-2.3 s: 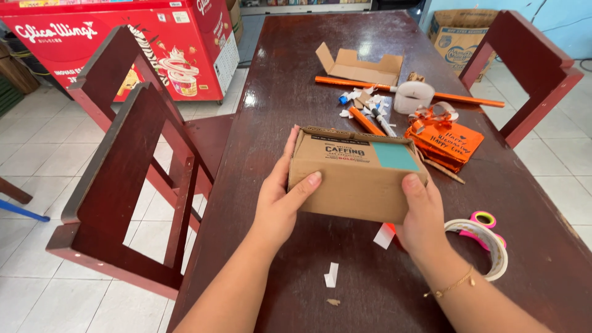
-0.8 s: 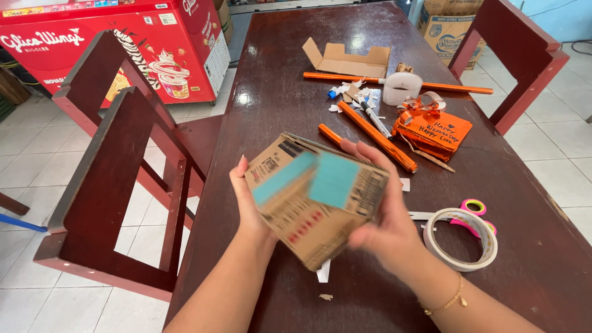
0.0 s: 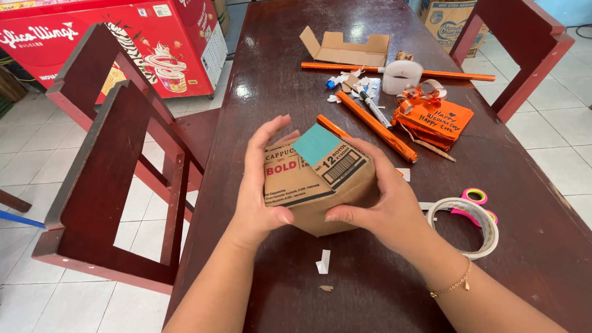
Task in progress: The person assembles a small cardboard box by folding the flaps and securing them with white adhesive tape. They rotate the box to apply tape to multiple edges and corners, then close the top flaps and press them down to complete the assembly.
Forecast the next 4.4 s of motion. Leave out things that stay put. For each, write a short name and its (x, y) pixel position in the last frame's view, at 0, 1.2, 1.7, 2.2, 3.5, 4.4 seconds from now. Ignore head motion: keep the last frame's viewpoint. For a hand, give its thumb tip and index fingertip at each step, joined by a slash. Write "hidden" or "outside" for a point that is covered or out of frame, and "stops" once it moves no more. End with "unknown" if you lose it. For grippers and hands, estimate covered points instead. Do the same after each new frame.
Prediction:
small brown and teal Caffino cardboard box: (319, 180) (318, 187) (326, 194) (331, 194) (391, 141) (328, 157)
left hand: (292, 219)/(276, 116) (325, 207)/(311, 147) (334, 207)/(325, 152) (338, 207)/(328, 153) (160, 180)/(223, 106) (234, 163)/(249, 109)
right hand: (327, 220)/(346, 143) (334, 212)/(337, 160) (341, 203)/(341, 169) (345, 210)/(350, 172) (421, 186)/(441, 108) (369, 192)/(390, 114)

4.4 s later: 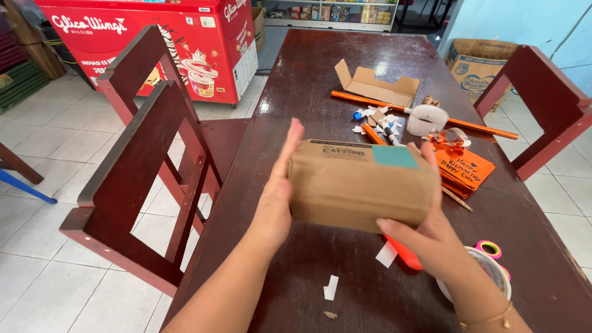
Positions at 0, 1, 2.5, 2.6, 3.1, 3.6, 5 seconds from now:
small brown and teal Caffino cardboard box: (361, 185) (367, 192) (371, 202) (371, 203) (380, 204) (395, 191) (350, 187)
left hand: (278, 177)/(293, 129) (323, 199)/(310, 137) (324, 188)/(314, 151) (325, 189)/(315, 151) (359, 243)/(317, 150) (356, 226)/(339, 166) (364, 210)/(338, 181)
right hand: (393, 225)/(422, 154) (429, 212)/(442, 148) (411, 222)/(432, 154) (411, 218)/(430, 151) (430, 207)/(431, 153) (516, 169)/(445, 156) (374, 209)/(382, 173)

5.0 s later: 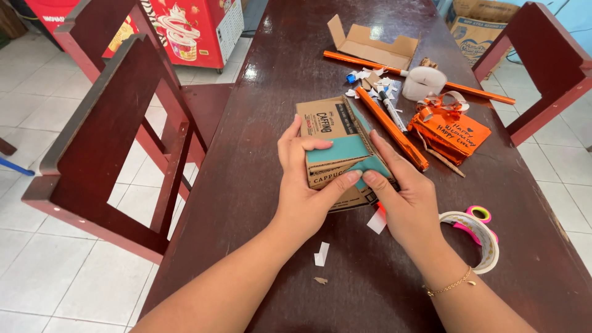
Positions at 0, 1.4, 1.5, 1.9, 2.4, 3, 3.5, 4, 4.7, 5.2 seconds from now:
small brown and teal Caffino cardboard box: (340, 154) (316, 176) (314, 175) (316, 180) (306, 139) (310, 137) (313, 139) (324, 143) (364, 170) (434, 211)
orange utility knife: (381, 209) (381, 209) (381, 209) (376, 201) (393, 152) (414, 146) (424, 138) (399, 152) hidden hidden
left hand: (354, 177)/(328, 146) (279, 160)/(273, 112) (280, 158)/(278, 116) (292, 169)/(287, 123) (294, 164)/(253, 107) (293, 165)/(261, 105) (297, 166)/(264, 106) (304, 170)/(274, 105) (337, 186)/(316, 114) (369, 200)/(371, 150)
right hand: (365, 176)/(375, 138) (396, 171)/(408, 128) (398, 157)/(407, 143) (370, 210)/(379, 197) (403, 155)/(398, 170) (420, 150)/(410, 150) (418, 164)/(414, 141) (399, 176)/(412, 142) (409, 206)/(433, 162) (503, 248)/(525, 194)

